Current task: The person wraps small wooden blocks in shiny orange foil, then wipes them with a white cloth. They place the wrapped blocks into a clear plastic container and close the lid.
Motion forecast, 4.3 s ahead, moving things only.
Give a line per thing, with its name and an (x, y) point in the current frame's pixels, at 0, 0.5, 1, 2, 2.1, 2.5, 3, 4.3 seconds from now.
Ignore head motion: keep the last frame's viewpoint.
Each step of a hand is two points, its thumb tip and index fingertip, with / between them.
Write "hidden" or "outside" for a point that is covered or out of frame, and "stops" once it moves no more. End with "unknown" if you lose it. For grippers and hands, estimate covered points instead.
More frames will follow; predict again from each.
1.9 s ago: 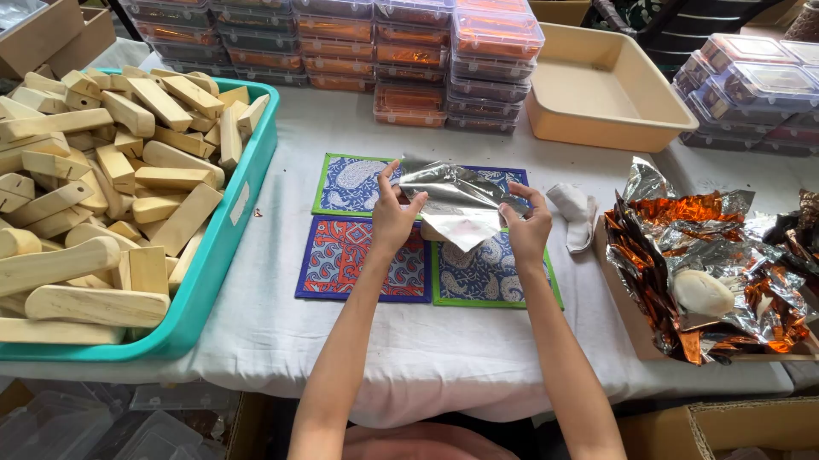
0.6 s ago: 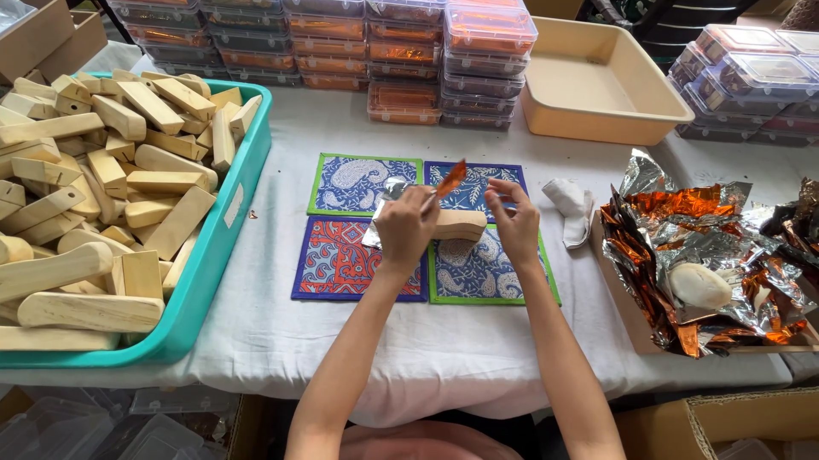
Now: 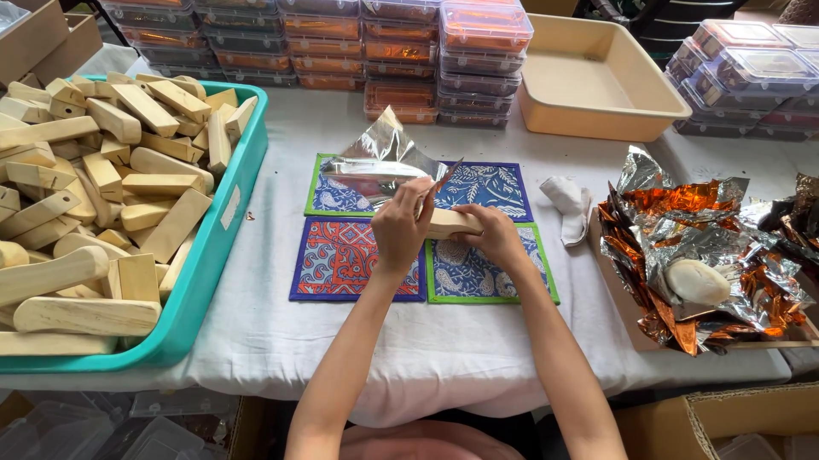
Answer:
orange and silver foil sheet: (381, 164) (412, 194) (436, 206) (448, 201) (446, 198) (441, 208) (438, 212) (450, 208)
small stack of wooden blocks: (453, 224) (499, 194) (475, 191) (469, 228) (467, 226) (465, 224) (464, 231) (451, 238)
left hand: (432, 192)/(425, 182) (459, 224)/(457, 218) (485, 270)/(466, 263) (439, 236)/(451, 206) (441, 240)/(447, 208) (438, 250)/(415, 192) (427, 248)/(410, 188) (429, 260)/(434, 224)
right hand: (457, 240)/(455, 209) (493, 211)/(513, 188) (477, 208)/(480, 188) (467, 237)/(471, 215) (464, 245)/(470, 214) (467, 242)/(473, 211) (469, 249)/(470, 218) (466, 257)/(461, 224)

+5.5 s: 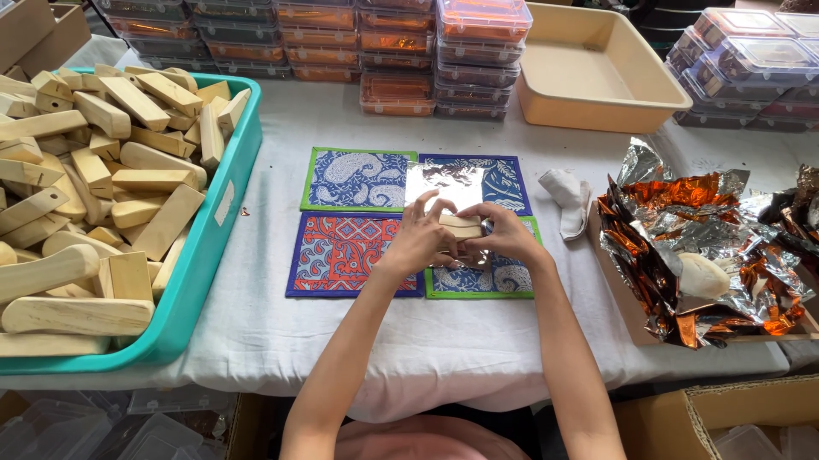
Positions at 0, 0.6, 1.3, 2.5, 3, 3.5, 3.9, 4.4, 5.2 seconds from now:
orange and silver foil sheet: (447, 198) (446, 194) (448, 199) (446, 210) (445, 212) (448, 216) (454, 219) (456, 221) (451, 211)
left hand: (450, 273)/(451, 258) (455, 252)/(450, 243) (434, 242)/(435, 217) (437, 216)/(428, 219) (423, 198)/(419, 198) (446, 238)/(445, 216) stops
right hand: (465, 249)/(459, 216) (464, 255)/(458, 208) (470, 248)/(458, 215) (474, 221)/(474, 218) (473, 218)/(475, 222) (475, 217)/(475, 221) (477, 203)/(476, 193) (477, 200)/(486, 176) (473, 206)/(477, 188)

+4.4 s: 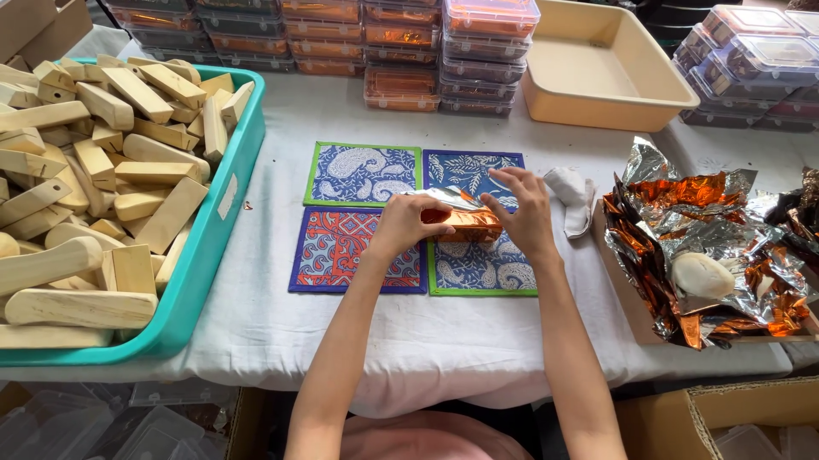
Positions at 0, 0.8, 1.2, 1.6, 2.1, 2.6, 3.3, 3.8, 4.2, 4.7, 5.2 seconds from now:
left hand: (452, 232)/(448, 211) (450, 228)/(448, 208) (452, 227)/(448, 207) (452, 233)/(447, 205) (439, 240)/(445, 207) (436, 245)/(432, 206) (430, 201)/(408, 171) (438, 210)/(424, 191) (438, 209)/(426, 187) (434, 210)/(438, 197) (451, 238)/(448, 209)
right hand: (482, 196)/(491, 172) (477, 202)/(482, 183) (467, 208)/(464, 208) (465, 248)/(457, 207) (467, 239)/(461, 208) (468, 241)/(462, 207) (469, 242)/(464, 199) (469, 242)/(472, 198) (471, 215)/(501, 168) (475, 214)/(471, 206) (477, 216)/(473, 207)

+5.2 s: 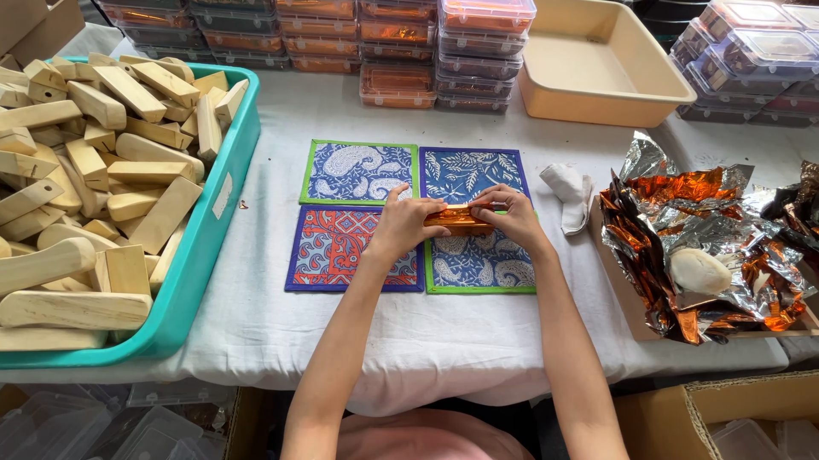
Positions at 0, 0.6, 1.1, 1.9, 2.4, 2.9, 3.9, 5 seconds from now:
orange and silver foil sheet: (456, 218) (452, 219) (454, 216) (456, 214) (453, 215) (455, 222) (455, 220) (406, 172)
left hand: (449, 235)/(446, 206) (441, 215)/(440, 208) (434, 234)/(440, 203) (439, 232)/(440, 201) (440, 231)/(435, 201) (445, 234)/(427, 190) (445, 227)/(436, 205) (393, 172)/(388, 167)
right hand: (475, 213)/(471, 205) (466, 230)/(466, 207) (467, 221)/(467, 205) (488, 196)/(498, 160) (497, 182)/(511, 160) (473, 210)/(479, 178) (475, 207)/(476, 188) (513, 176)/(502, 180)

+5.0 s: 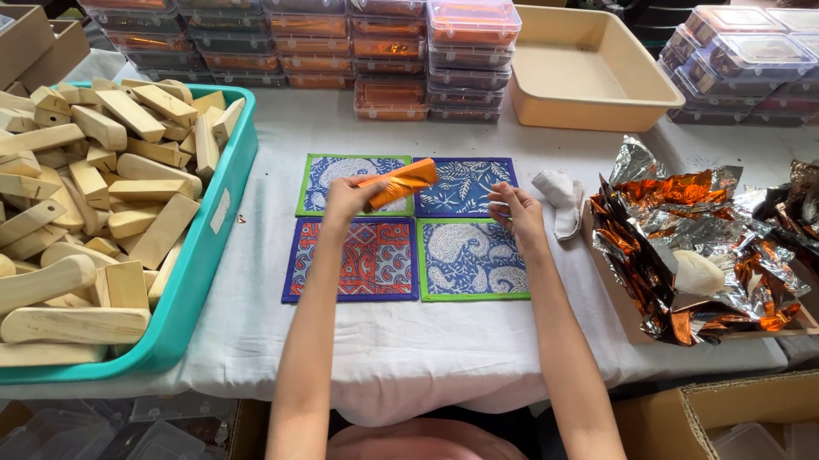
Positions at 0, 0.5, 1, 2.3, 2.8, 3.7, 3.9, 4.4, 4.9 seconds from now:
orange and silver foil sheet: (398, 183) (332, 159) (327, 165) (320, 160) stops
white cloth: (559, 199) (559, 199) (559, 199) (510, 166) (460, 204) (453, 210) (462, 209) (479, 207) (477, 201)
left hand: (385, 183)/(381, 178) (316, 158)/(313, 162) (308, 166)/(300, 171) (439, 196)/(435, 186) (452, 207)/(430, 187) (442, 204)/(419, 165) (442, 207)/(433, 194) (399, 168)/(393, 160) (212, 221)/(141, 187)
right hand: (504, 184)/(493, 188) (504, 189)/(496, 188) (501, 193)/(495, 190) (501, 183)/(521, 162) (491, 193)/(480, 164) (472, 202)/(472, 177) (476, 198)/(476, 179) (486, 199)/(495, 159) (486, 198)/(492, 161)

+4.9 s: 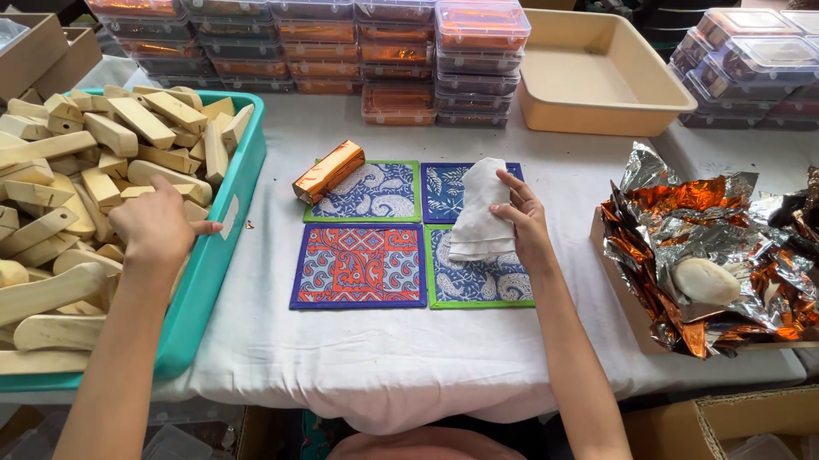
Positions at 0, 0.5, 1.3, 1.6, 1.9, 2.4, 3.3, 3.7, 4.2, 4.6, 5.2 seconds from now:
white cloth: (484, 212) (483, 211) (490, 209) (504, 203) (488, 197) (462, 218) (467, 240) (471, 239) (494, 222) (471, 239) (485, 234)
pale wooden block: hidden hidden (309, 123) (415, 214) (435, 199) (445, 194) (465, 184) (452, 196) (499, 234) (476, 189) (476, 214)
pale wooden block: hidden hidden (329, 121) (435, 229) hidden hidden (429, 225) (429, 225) (429, 225) hidden hidden
left hand: (220, 232)/(151, 198) (222, 141)/(172, 123) (323, 144)/(290, 121) (432, 227)/(406, 203) (440, 196)/(430, 190) (461, 223)/(454, 207) (467, 228)/(444, 181) (450, 206)/(436, 174) (493, 257)/(483, 207) (477, 237)/(454, 186) (455, 212)/(458, 200)
right hand: (493, 209)/(499, 171) (494, 208)/(498, 172) (501, 199)/(512, 167) (516, 195)/(540, 167) (507, 194)/(506, 164) (470, 198)/(464, 186) (469, 197)/(458, 188) (478, 195)/(465, 201) (530, 186)/(504, 183) (487, 192)/(467, 190) (506, 187)/(493, 196)

